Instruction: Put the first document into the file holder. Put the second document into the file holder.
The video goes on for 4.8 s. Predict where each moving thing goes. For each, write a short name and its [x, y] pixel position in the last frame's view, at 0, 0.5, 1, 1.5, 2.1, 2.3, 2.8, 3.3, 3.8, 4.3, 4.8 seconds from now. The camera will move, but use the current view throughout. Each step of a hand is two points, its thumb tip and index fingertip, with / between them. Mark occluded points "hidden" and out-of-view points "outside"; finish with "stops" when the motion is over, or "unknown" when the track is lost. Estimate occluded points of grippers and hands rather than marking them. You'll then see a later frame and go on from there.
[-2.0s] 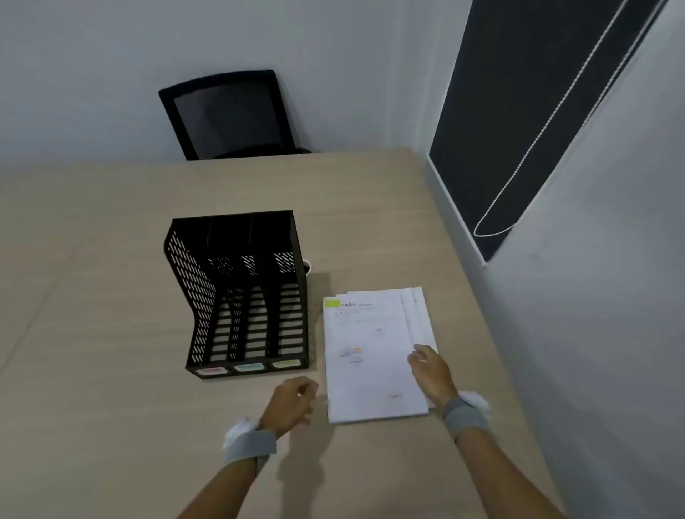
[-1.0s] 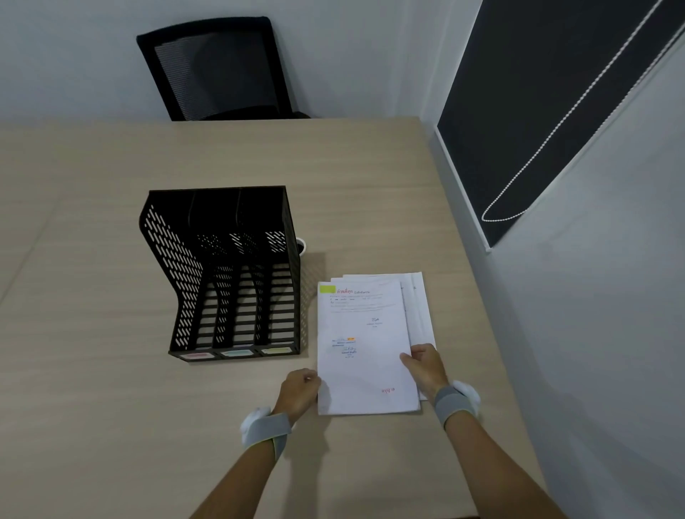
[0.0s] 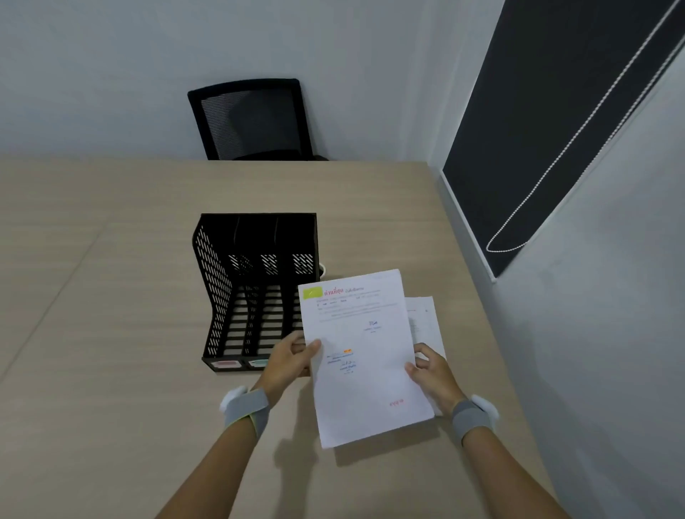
document with yellow-green tab: [364, 355] [294, 348] [247, 296] [276, 274] [297, 289] stops
document with teal tab: [424, 330] [424, 330] [424, 330] [424, 330] [424, 330] [424, 330] [424, 330] [424, 330] [424, 330] [402, 350] [404, 353]
left hand: [319, 342]/[320, 339] [253, 332]/[255, 336] [209, 296]/[209, 316] [245, 294]/[247, 292] [278, 313]/[278, 309] [289, 321]/[282, 301] [284, 349]/[286, 358] [343, 376]/[344, 388] [356, 383]/[356, 396] [355, 389]/[358, 397] [355, 378]/[346, 374]
right hand: [408, 367]/[405, 361] [346, 344]/[345, 344] [311, 340]/[317, 340] [313, 345]/[320, 341] [315, 344]/[319, 340] [314, 344]/[317, 342] [368, 355]/[367, 358] [429, 371]/[439, 364] [431, 366]/[442, 365] [436, 373]/[435, 367] [447, 384]/[444, 376]

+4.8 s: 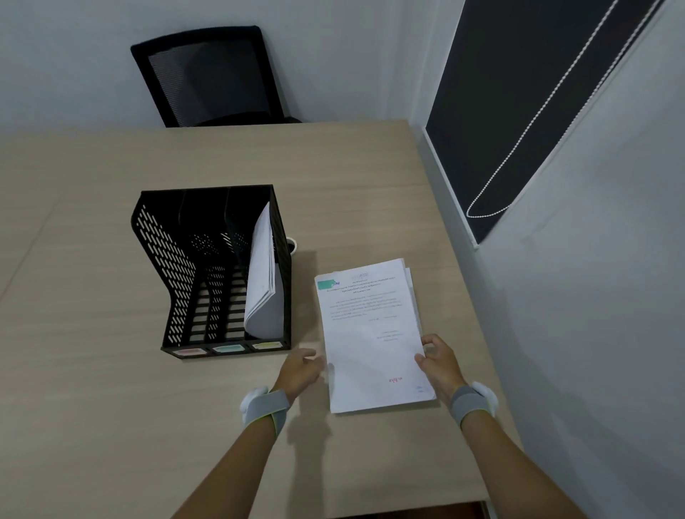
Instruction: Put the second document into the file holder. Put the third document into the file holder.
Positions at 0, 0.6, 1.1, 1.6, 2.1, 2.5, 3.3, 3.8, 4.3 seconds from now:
document with teal tab: [371, 334] [347, 345] [235, 354] [141, 327] [134, 287] [149, 285] [207, 277] [216, 279] [216, 279]
left hand: [323, 360]/[316, 355] [299, 344]/[303, 330] [178, 354]/[184, 337] [73, 343]/[77, 330] [81, 312]/[86, 300] [98, 309]/[104, 299] [190, 308]/[203, 312] [207, 331]/[185, 312] [250, 364]/[254, 370]
right hand: [421, 360]/[417, 352] [397, 365]/[396, 359] [326, 352]/[325, 351] [281, 329]/[283, 327] [281, 330]/[288, 325] [280, 331]/[286, 325] [282, 330]/[280, 328] [290, 331]/[292, 335] [387, 341]/[387, 340]

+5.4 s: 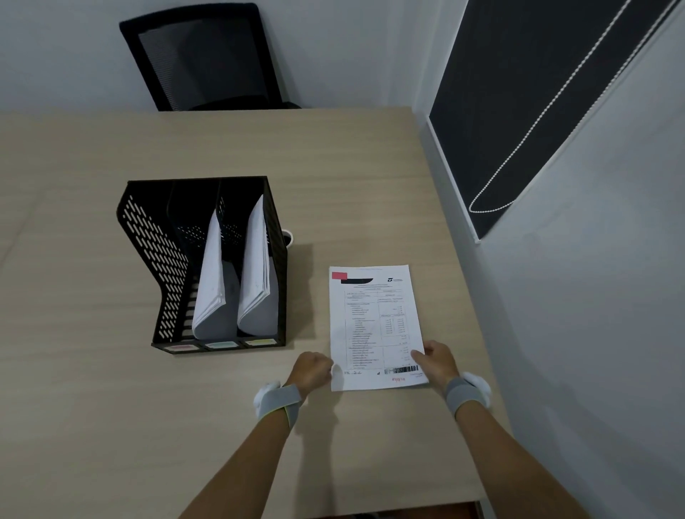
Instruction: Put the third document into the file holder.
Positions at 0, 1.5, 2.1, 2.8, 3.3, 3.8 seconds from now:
document with red tab: [375, 326] [249, 361] [99, 358] [106, 272] [157, 259] [167, 276]
left hand: [327, 370]/[330, 372] [188, 367]/[195, 360] [18, 386]/[19, 374] [42, 313]/[45, 310] [127, 302]/[126, 294] [139, 347]/[138, 325]
right hand: [415, 354]/[413, 353] [322, 371]/[316, 368] [271, 326]/[276, 325] [282, 329]/[287, 323] [279, 327]/[285, 322] [279, 327]/[280, 322]

